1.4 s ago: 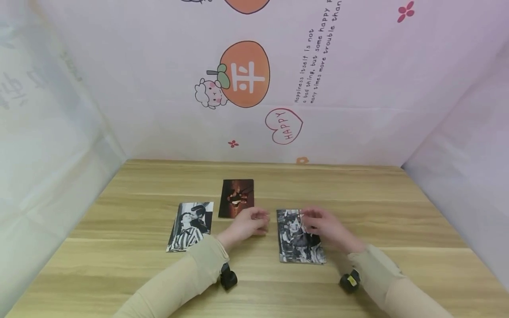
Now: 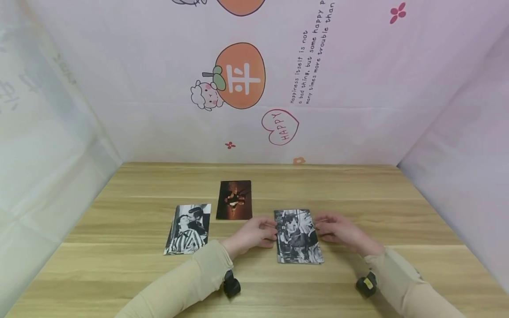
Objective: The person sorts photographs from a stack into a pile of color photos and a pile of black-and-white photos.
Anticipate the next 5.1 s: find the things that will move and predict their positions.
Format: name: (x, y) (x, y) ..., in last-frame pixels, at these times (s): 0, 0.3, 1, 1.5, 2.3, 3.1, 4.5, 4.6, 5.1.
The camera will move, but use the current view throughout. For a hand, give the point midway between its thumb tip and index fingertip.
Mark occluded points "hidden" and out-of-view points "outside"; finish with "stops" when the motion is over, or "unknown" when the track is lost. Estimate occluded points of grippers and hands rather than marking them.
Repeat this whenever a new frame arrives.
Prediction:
black-and-white photo of a group scene: (298, 236) (298, 236) (299, 235) (299, 232) (294, 224) (276, 218) (230, 213) (224, 215) (199, 223)
left hand: (281, 230) (281, 231) (280, 229) (279, 230) (278, 221) (261, 213) (215, 209) (210, 210) (186, 221)
right hand: (320, 224) (320, 226) (319, 226) (319, 224) (315, 218) (298, 212) (254, 206) (249, 207) (224, 213)

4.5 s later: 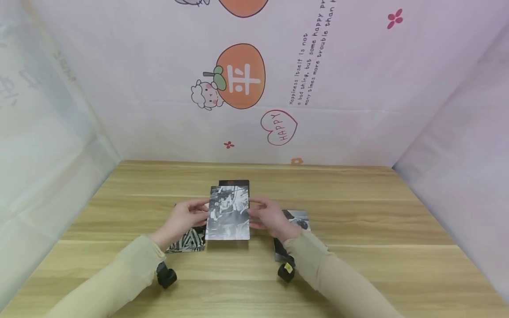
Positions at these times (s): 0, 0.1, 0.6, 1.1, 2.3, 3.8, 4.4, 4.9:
black-and-white photo of a group scene: (229, 212) (223, 213) (198, 221) (189, 224) stops
left hand: (214, 208) (209, 209) (184, 219) (175, 222) (173, 223) (216, 209) (245, 208) (261, 212)
right hand: (253, 206) (248, 206) (223, 211) (214, 215) (214, 216) (257, 208) (287, 206) (304, 210)

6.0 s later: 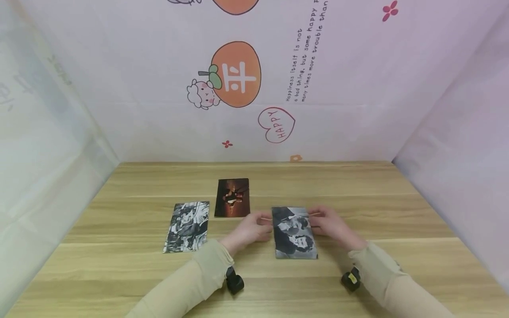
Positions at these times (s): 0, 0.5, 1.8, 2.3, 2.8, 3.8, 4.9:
black-and-white photo of two men: (294, 232) (294, 232) (291, 231) (288, 229) (283, 226) (255, 226) (213, 221)
left hand: (278, 223) (278, 225) (277, 226) (274, 223) (268, 221) (240, 220) (198, 217)
right hand: (313, 217) (313, 217) (313, 216) (310, 215) (306, 214) (280, 212) (237, 207)

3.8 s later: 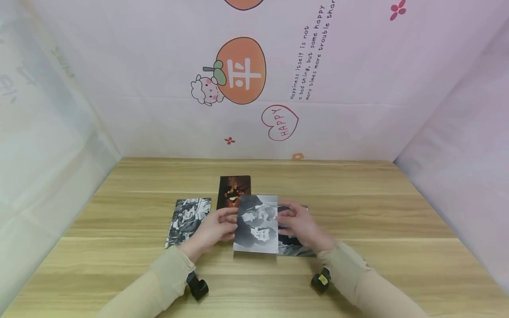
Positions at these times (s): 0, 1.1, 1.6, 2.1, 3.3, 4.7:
black-and-white photo of two men: (257, 223) (215, 217) (201, 221) (192, 220) stops
left hand: (242, 218) (200, 214) (186, 218) (178, 219) (175, 219) (195, 213)
right hand: (282, 211) (240, 204) (225, 206) (216, 205) (214, 211) (229, 209)

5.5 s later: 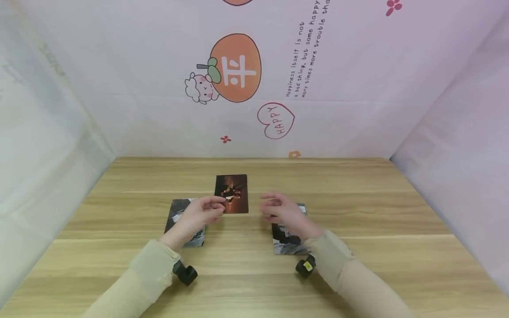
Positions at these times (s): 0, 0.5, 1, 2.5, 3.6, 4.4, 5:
left hand: (228, 205) (250, 208) (264, 213) (276, 222) (276, 223) (278, 220) (274, 217)
right hand: (267, 202) (297, 202) (309, 206) (314, 216) (316, 217) (316, 212) (311, 213)

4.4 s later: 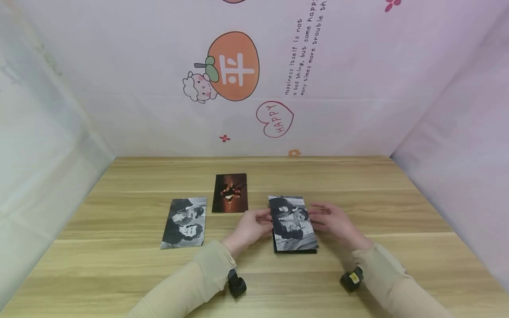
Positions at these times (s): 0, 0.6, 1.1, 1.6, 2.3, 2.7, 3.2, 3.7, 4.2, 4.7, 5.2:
black-and-white photo of people by window blinds: (292, 223) (288, 220) (278, 217) (258, 212) (225, 216) (212, 219) (199, 222) (187, 220) (184, 220) stops
left hand: (277, 219) (274, 216) (263, 213) (242, 210) (210, 213) (197, 219) (184, 221) (171, 220) stops
right hand: (316, 210) (311, 212) (302, 208) (282, 202) (249, 203) (236, 206) (222, 209) (211, 207) stops

